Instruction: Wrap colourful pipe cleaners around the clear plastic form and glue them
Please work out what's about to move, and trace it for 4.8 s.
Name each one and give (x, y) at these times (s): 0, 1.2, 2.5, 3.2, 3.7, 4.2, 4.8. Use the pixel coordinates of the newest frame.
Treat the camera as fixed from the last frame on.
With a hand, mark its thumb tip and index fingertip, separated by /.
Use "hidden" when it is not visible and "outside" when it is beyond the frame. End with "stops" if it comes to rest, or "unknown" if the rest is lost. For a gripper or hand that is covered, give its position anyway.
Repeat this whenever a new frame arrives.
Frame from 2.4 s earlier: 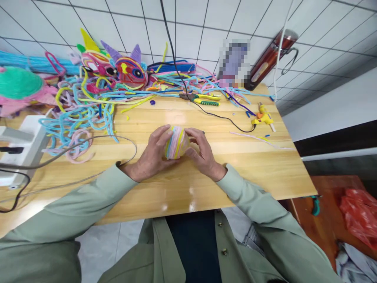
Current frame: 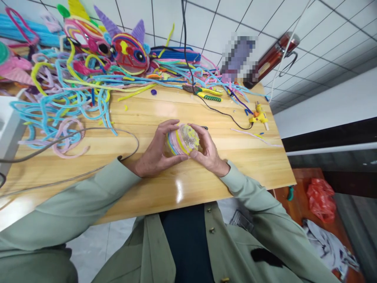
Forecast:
clear plastic form wrapped in pastel pipe cleaners: (183, 141) (186, 135) (185, 133) stops
left hand: (187, 158)/(181, 128) (182, 145)/(187, 120) (184, 145)/(185, 115) (183, 144)/(184, 115) (184, 146)/(182, 114) (185, 147)/(184, 114) (181, 142)/(183, 115)
right hand: (190, 155)/(189, 126) (178, 155)/(182, 117) (176, 153)/(185, 114) (177, 155)/(190, 113) (177, 153)/(186, 114) (174, 155)/(181, 116) (183, 155)/(186, 113)

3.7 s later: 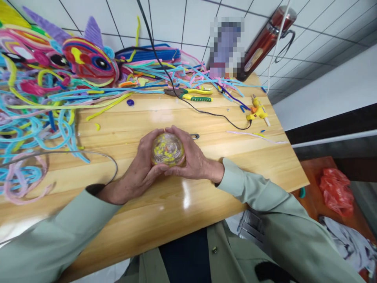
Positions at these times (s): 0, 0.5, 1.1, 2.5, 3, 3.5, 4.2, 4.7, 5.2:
left hand: (168, 168)/(159, 129) (169, 169)/(160, 129) (162, 163)/(161, 129) (155, 147)/(166, 131) (158, 148)/(164, 136) (162, 149)/(166, 134) (162, 148)/(165, 134) (149, 146)/(153, 127) (155, 139)/(165, 133)
right hand: (161, 176)/(166, 126) (160, 176)/(162, 128) (167, 179)/(166, 126) (168, 154)/(160, 130) (172, 156)/(163, 133) (172, 158)/(163, 133) (178, 160)/(166, 128) (173, 169)/(171, 132) (170, 173)/(174, 130)

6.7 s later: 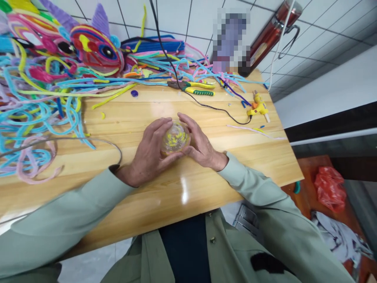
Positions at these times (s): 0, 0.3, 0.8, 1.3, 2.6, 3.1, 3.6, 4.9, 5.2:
clear plastic form wrapped in pastel pipe cleaners: (176, 138) (175, 138) (173, 138) (172, 137) (164, 129) (168, 132) stops
left hand: (183, 153)/(174, 123) (181, 151)/(173, 123) (182, 152)/(170, 120) (182, 151)/(168, 119) (155, 131)/(145, 109) (177, 148)/(160, 114) (173, 142)/(159, 113) (155, 118)/(172, 124) (148, 113)/(173, 123)
right hand: (182, 154)/(177, 116) (179, 151)/(173, 121) (180, 152)/(174, 119) (178, 152)/(174, 119) (179, 150)/(177, 126) (181, 143)/(184, 128) (178, 144)/(180, 123) (179, 152)/(179, 135) (182, 148)/(187, 124)

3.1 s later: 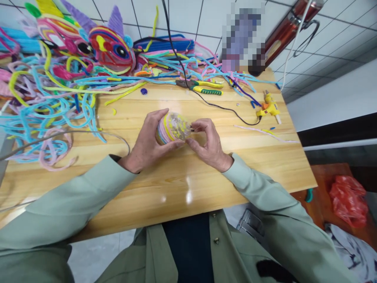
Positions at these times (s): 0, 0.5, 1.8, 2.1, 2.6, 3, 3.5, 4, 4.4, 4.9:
left hand: (181, 145)/(167, 111) (178, 139)/(166, 110) (161, 115)/(178, 121) (155, 110)/(179, 120) (158, 113)/(174, 118) (183, 146)/(168, 113) (180, 145)/(170, 114) (181, 145)/(169, 115) (179, 141)/(169, 114) (180, 141)/(169, 114)
right hand: (185, 140)/(189, 126) (183, 141)/(185, 121) (183, 149)/(183, 132) (186, 145)/(192, 122) (185, 147)/(190, 125) (188, 146)/(187, 120) (184, 146)/(183, 123) (184, 145)/(183, 124) (186, 143)/(183, 122) (185, 140)/(182, 122)

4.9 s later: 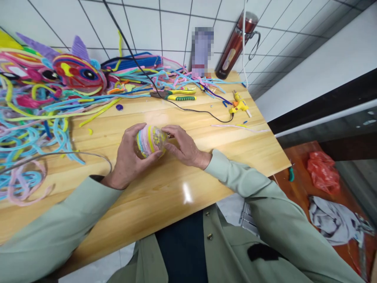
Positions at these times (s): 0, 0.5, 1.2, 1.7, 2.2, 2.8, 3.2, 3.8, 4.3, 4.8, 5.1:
clear plastic form wrapped in pastel pipe cleaners: (151, 141) (149, 144) (148, 149) (146, 148) (147, 148) (146, 146) stops
yellow hot glue gun: (239, 105) (239, 105) (239, 105) (247, 98) (257, 89) (206, 93) (177, 117) (175, 132) (176, 139) stops
left hand: (160, 149)/(145, 126) (159, 154)/(141, 129) (160, 160)/(143, 133) (157, 159)/(141, 132) (158, 158)/(140, 132) (157, 160)/(139, 132) (153, 156)/(135, 129) (157, 158)/(138, 129) (160, 163)/(139, 129) (157, 159)/(137, 130) (157, 158)/(137, 129)
right hand: (165, 147)/(160, 131) (169, 142)/(164, 128) (250, 109)/(247, 116) unknown

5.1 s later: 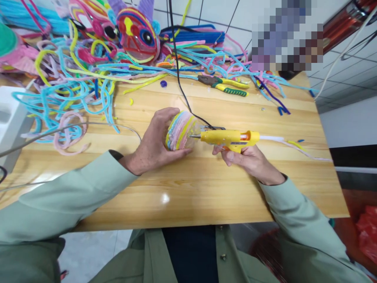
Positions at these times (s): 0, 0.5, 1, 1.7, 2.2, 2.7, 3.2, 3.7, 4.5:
right hand: (225, 154)/(229, 164) (225, 154)/(229, 164) (223, 154)/(220, 154) (222, 155)/(216, 152) (222, 155)/(217, 152) (222, 155)/(216, 153) (224, 154)/(218, 151) (224, 153)/(218, 152) (223, 153)/(220, 154)

